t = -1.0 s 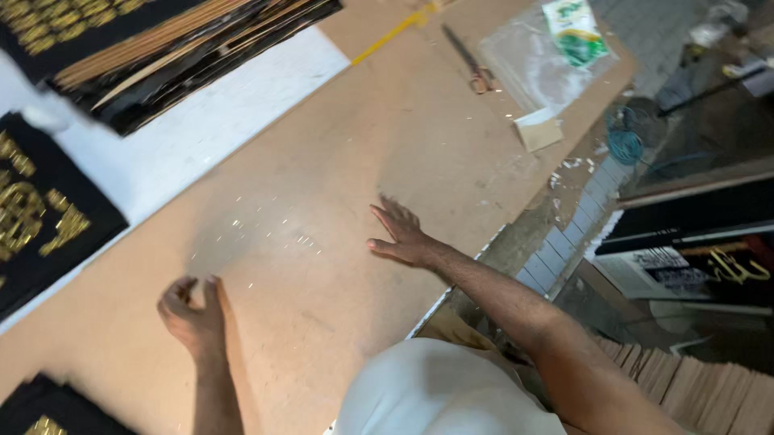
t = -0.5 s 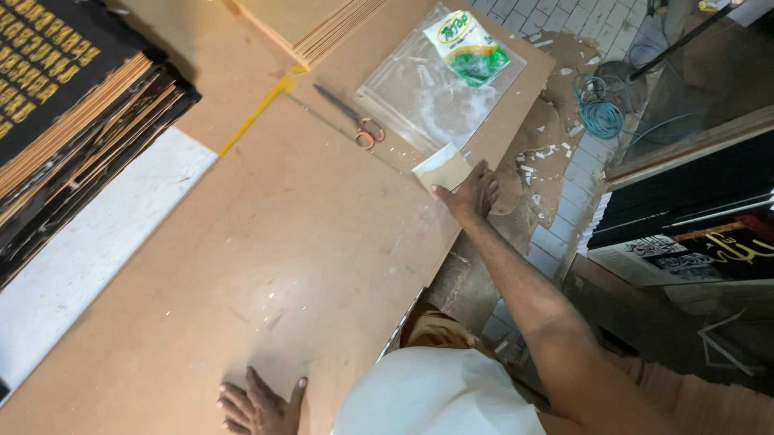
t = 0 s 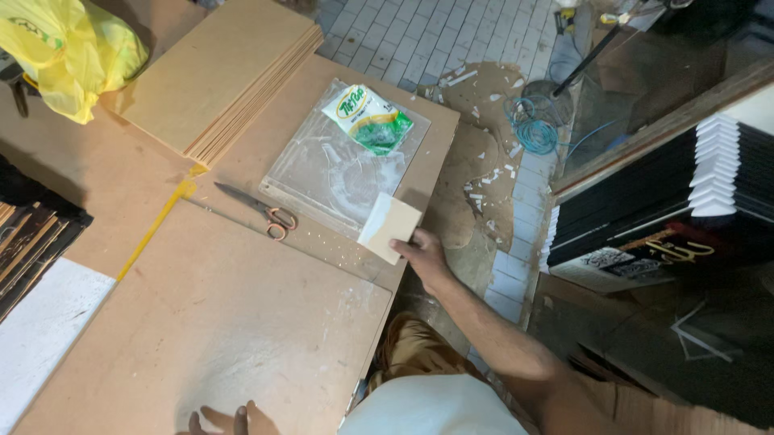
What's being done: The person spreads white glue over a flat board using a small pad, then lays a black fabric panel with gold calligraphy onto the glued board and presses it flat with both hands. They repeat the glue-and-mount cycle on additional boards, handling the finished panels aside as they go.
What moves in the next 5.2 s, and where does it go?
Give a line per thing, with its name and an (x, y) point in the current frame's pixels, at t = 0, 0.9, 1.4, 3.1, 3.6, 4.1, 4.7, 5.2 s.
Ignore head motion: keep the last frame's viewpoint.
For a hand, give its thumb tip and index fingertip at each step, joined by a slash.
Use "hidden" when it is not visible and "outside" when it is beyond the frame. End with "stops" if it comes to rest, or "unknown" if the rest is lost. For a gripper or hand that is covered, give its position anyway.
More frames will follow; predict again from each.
small tan glue spreader pad: (389, 227) (373, 77) (372, 89) (368, 144) (401, 117) (416, 166) (380, 278) (313, 426)
flat rectangular tan board: (212, 73) (212, 73) hidden hidden (207, 59) (169, 251) (242, 414) (270, 399)
left hand: (248, 401)/(199, 405) (383, 89)/(374, 109) (385, 104)/(370, 122) unknown
right hand: (393, 241)/(394, 231) (394, 118)/(378, 105) (391, 135)/(379, 126) (399, 189)/(385, 180) (424, 150)/(415, 151) (436, 189)/(426, 189) (416, 264)/(403, 259) (356, 376)/(347, 370)

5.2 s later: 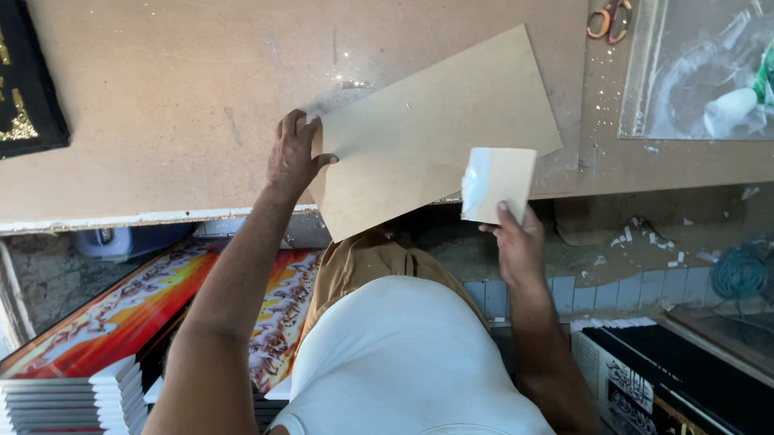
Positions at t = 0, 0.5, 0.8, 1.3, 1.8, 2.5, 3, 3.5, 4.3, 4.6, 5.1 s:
small tan glue spreader pad: (498, 186) (370, 240) (410, 169) (390, 230) (457, 223) (363, 257) (322, 250) (312, 247) (504, 228) (533, 167) (422, 219)
flat rectangular tan board: (433, 130) (439, 130) (440, 139) (431, 146) (355, 102) (349, 115) (351, 126) (348, 121) (372, 169) (389, 150) (400, 153)
left hand: (334, 163)/(315, 117) (342, 160)/(322, 113) (342, 157)/(322, 110) (340, 178)/(319, 135) (334, 208)/(319, 215) (324, 186)/(315, 132) (323, 186)/(315, 132) (320, 178)/(314, 133) (320, 148)/(309, 117) (288, 162)/(288, 124) (288, 174)/(280, 123)
right hand: (502, 203)/(497, 192) (389, 246)/(373, 237) (419, 197)/(418, 186) (395, 246)/(395, 237) (460, 247)/(459, 232) (382, 272)/(369, 255) (343, 262)/(342, 255) (334, 260)/(334, 252) (510, 246)/(506, 235) (538, 186)/(536, 179) (438, 237)/(427, 222)

